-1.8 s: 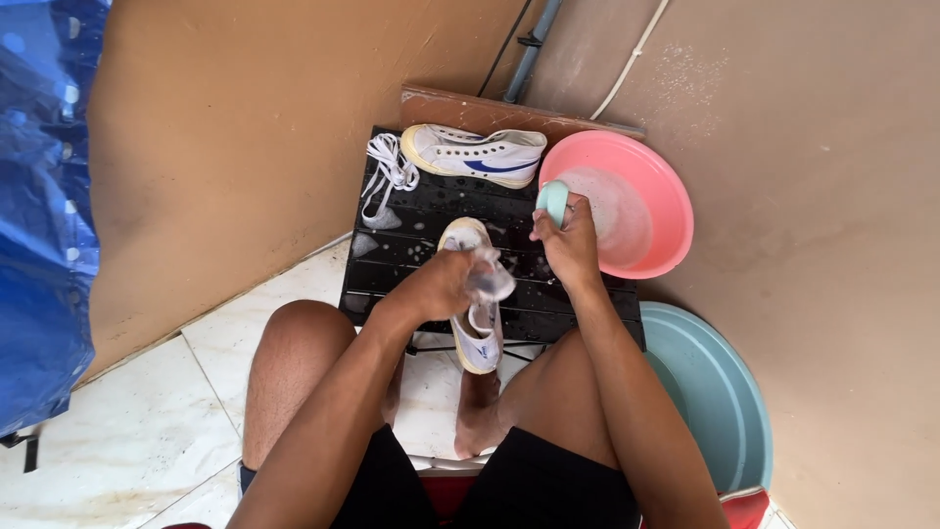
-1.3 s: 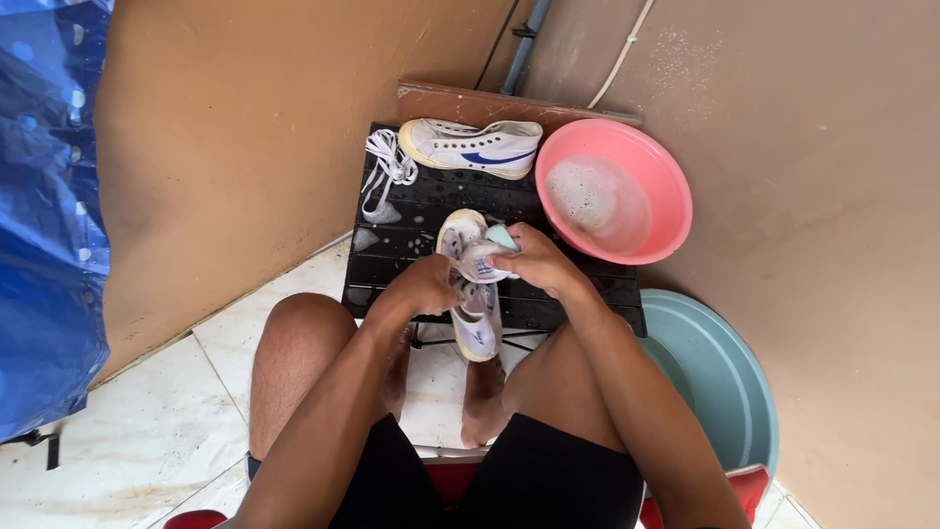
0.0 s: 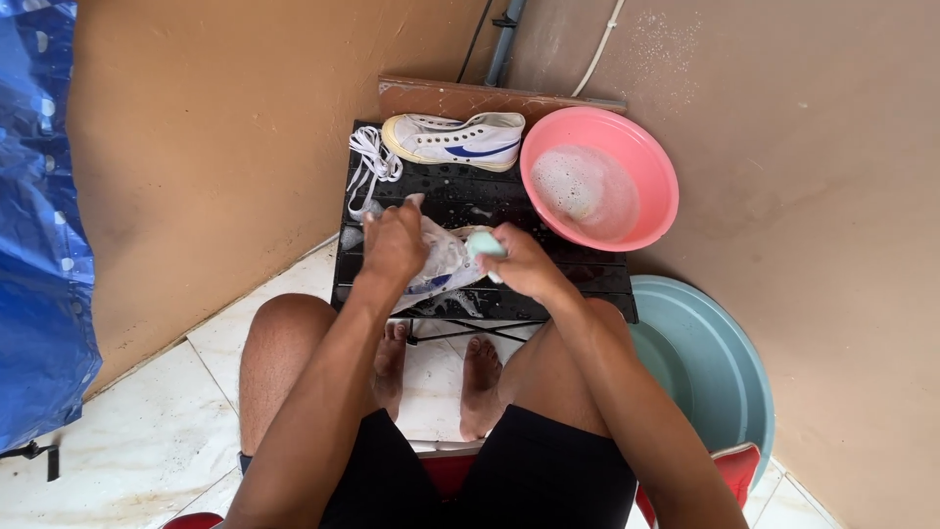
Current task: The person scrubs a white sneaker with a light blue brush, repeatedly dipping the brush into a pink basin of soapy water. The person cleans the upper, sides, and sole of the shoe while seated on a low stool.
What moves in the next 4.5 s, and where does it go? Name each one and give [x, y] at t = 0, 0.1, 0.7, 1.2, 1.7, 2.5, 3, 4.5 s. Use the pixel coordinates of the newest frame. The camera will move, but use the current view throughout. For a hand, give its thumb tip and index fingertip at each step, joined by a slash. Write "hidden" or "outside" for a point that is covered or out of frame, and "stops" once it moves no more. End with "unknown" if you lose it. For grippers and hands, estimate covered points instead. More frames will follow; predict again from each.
light blue scrub brush: [485, 247] [499, 233] [487, 213] [486, 215] [581, 212] [446, 238] [448, 234] [477, 239]
left hand: [427, 243]/[422, 207] [429, 247]/[416, 221] [420, 236]/[415, 227] [420, 248]/[423, 239] [414, 232]/[414, 230] [419, 245]/[434, 232] [416, 237]/[431, 229] [423, 214]/[429, 223]
right hand: [477, 259]/[486, 244] [492, 240]/[503, 224] [471, 248]/[482, 208] [473, 239]/[484, 212] [576, 211]/[589, 207] [444, 235]/[445, 246] [446, 237]/[450, 245] [483, 229]/[478, 238]

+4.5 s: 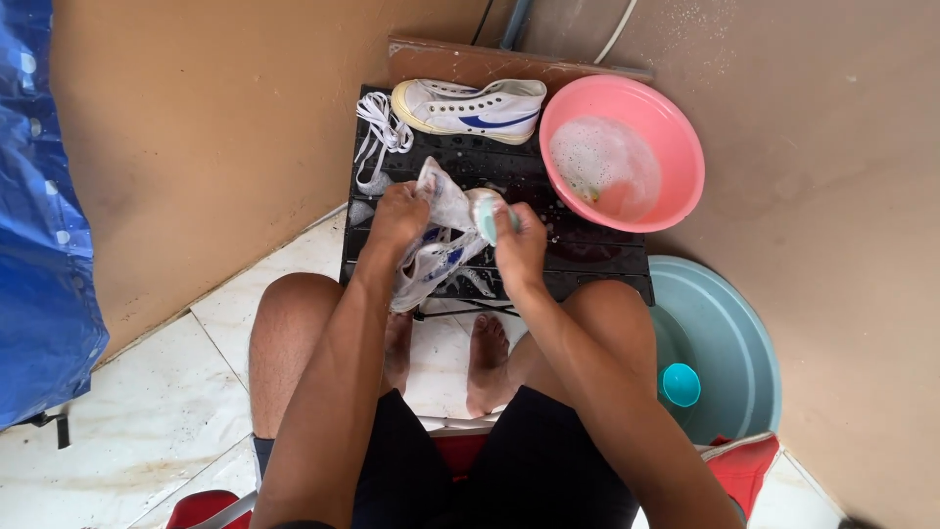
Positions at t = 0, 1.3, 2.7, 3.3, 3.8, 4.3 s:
light blue scrub brush: [489, 219] [463, 220] [475, 207] [469, 206] [467, 205] [450, 224]
left hand: [432, 191]/[437, 201] [441, 190]/[451, 194] [440, 192]/[448, 191] [421, 206]/[419, 197] [395, 200]/[381, 193] [420, 189]/[400, 181]
right hand: [495, 208]/[490, 217] [456, 218]/[462, 229] [466, 197]/[472, 215] [452, 206]/[466, 210] [449, 206]/[461, 206] [446, 240]/[452, 234]

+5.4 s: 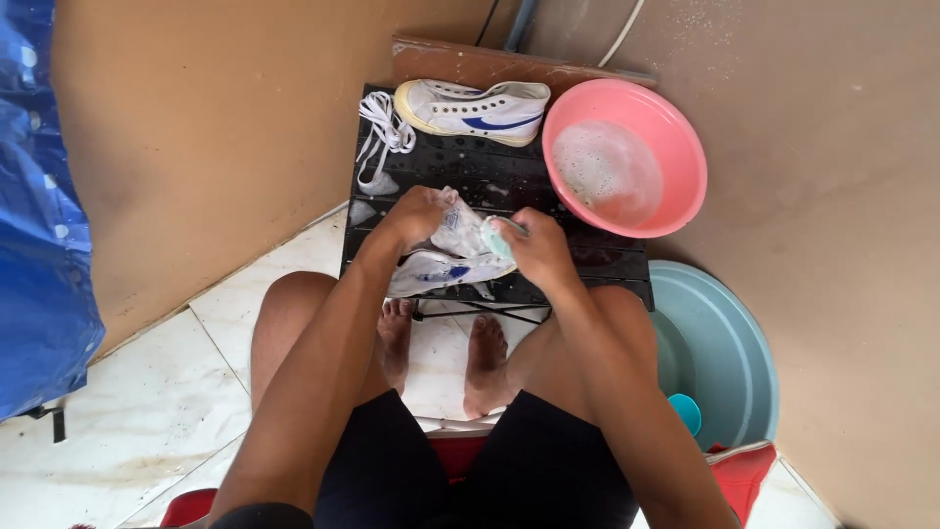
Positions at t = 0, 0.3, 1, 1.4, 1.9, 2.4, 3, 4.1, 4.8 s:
white high-top sneaker with blue swoosh: [448, 254] [445, 264] [459, 254] [469, 256] [467, 253] [468, 252] [473, 253] [473, 257] [464, 242]
light blue scrub brush: [498, 238] [455, 231] [492, 205] [491, 211] [504, 205] [507, 201] [507, 203] [515, 180] [509, 193]
left hand: [453, 199]/[456, 205] [455, 198]/[460, 206] [492, 222]/[476, 183] [476, 231]/[489, 209] [475, 233]/[486, 201] [486, 248]/[494, 212] [492, 232]/[494, 200] [489, 231]/[479, 218] [429, 194]/[428, 194]
right hand: [495, 226]/[502, 231] [452, 226]/[455, 231] [493, 200]/[496, 213] [485, 221]/[493, 229] [493, 221]/[495, 217] [500, 208]/[506, 209] [501, 209]/[505, 211] [510, 186]/[513, 186] [482, 212]/[515, 188]

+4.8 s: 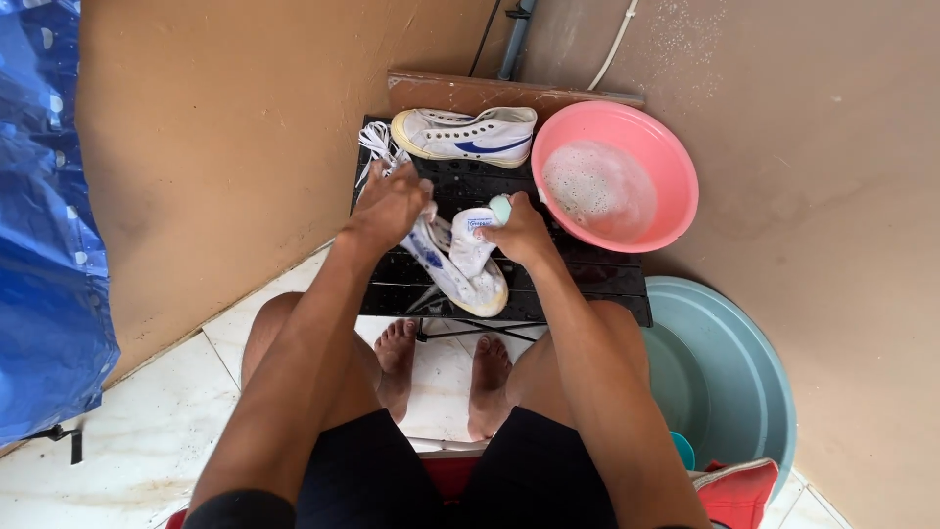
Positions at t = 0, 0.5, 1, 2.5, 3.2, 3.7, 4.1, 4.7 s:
white high-top sneaker with blue swoosh: [458, 257] [464, 252] [475, 253] [474, 260] [477, 253] [469, 244] [467, 247] [473, 242]
light blue scrub brush: [501, 209] [495, 208] [514, 209] [480, 226] [504, 214] [486, 219] [501, 197] [501, 192]
left hand: [423, 212]/[423, 212] [451, 244]/[438, 206] [483, 244]/[468, 237] [471, 250]/[482, 239] [471, 238]/[481, 220] [469, 240]/[480, 218] [471, 234]/[489, 222] [474, 230]/[487, 220]
right hand: [474, 227]/[508, 204] [487, 229]/[491, 215] [508, 228]/[511, 213] [472, 207]/[488, 223] [489, 199]/[497, 217] [492, 200]/[489, 221] [502, 178]/[500, 198] [498, 180]/[498, 196]

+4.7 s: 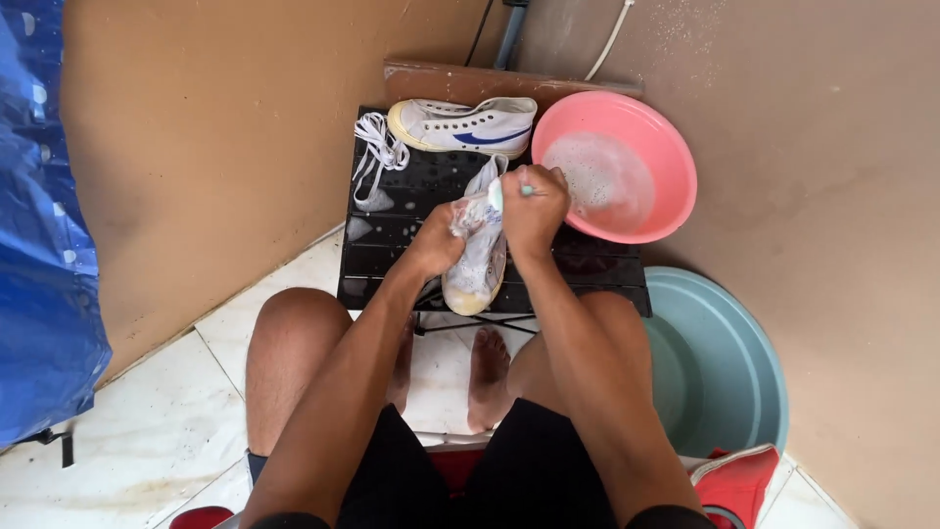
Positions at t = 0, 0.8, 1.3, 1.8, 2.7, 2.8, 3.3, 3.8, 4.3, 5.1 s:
white high-top sneaker with blue swoosh: [477, 242] [479, 248] [479, 247] [477, 246] [474, 247] [472, 249] [471, 253] [468, 254] [472, 264] [474, 247]
light blue scrub brush: [507, 193] [504, 198] [522, 194] [511, 211] [482, 256] [490, 221] [476, 233] [473, 271] [480, 254] [474, 263]
left hand: [478, 231]/[491, 220] [483, 234]/[499, 224] [490, 227]/[494, 199] [481, 210]/[485, 205] [456, 223]/[448, 218] [461, 222]/[453, 215] [464, 221]/[466, 200] [462, 224]/[466, 207] [465, 229]/[466, 211] [473, 308]/[448, 253]
right hand: [503, 181]/[504, 196] [500, 181]/[499, 195] [545, 174]/[535, 200] [506, 191]/[508, 208] [505, 230]/[493, 238] [509, 211]/[496, 218] [473, 240]/[482, 248] [472, 278]/[476, 281] [481, 266]/[477, 264] [480, 264]/[471, 254]

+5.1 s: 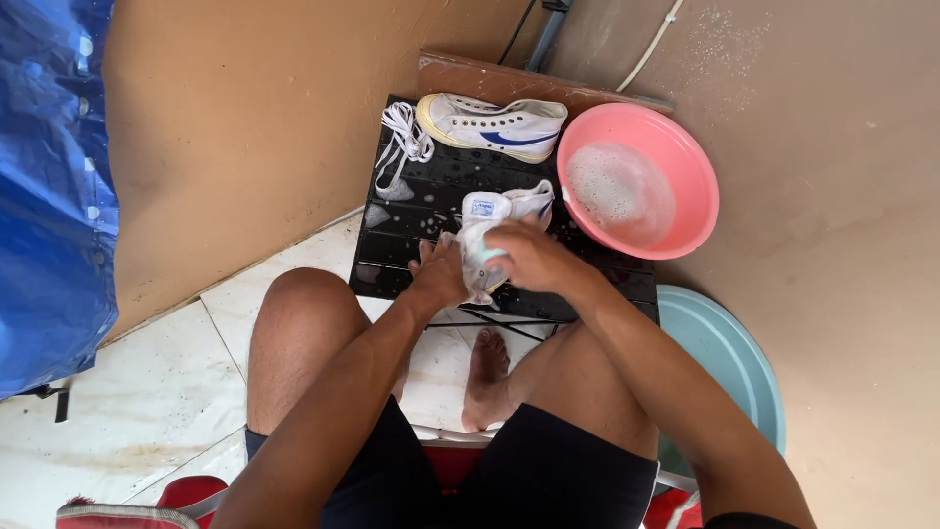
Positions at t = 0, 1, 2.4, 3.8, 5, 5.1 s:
light blue scrub brush: [486, 254] [492, 244] [505, 216] [496, 256] [519, 225] [518, 218]
left hand: [480, 299]/[461, 242] [488, 296]/[471, 248] [479, 234]/[478, 225] [484, 226]/[478, 225] [485, 234]/[483, 231] [484, 234]/[482, 232]
right hand: [492, 256]/[484, 245] [494, 245]/[485, 238] [503, 215]/[515, 222] [495, 256]/[499, 252] [513, 236]/[507, 235] [512, 227]/[511, 229]

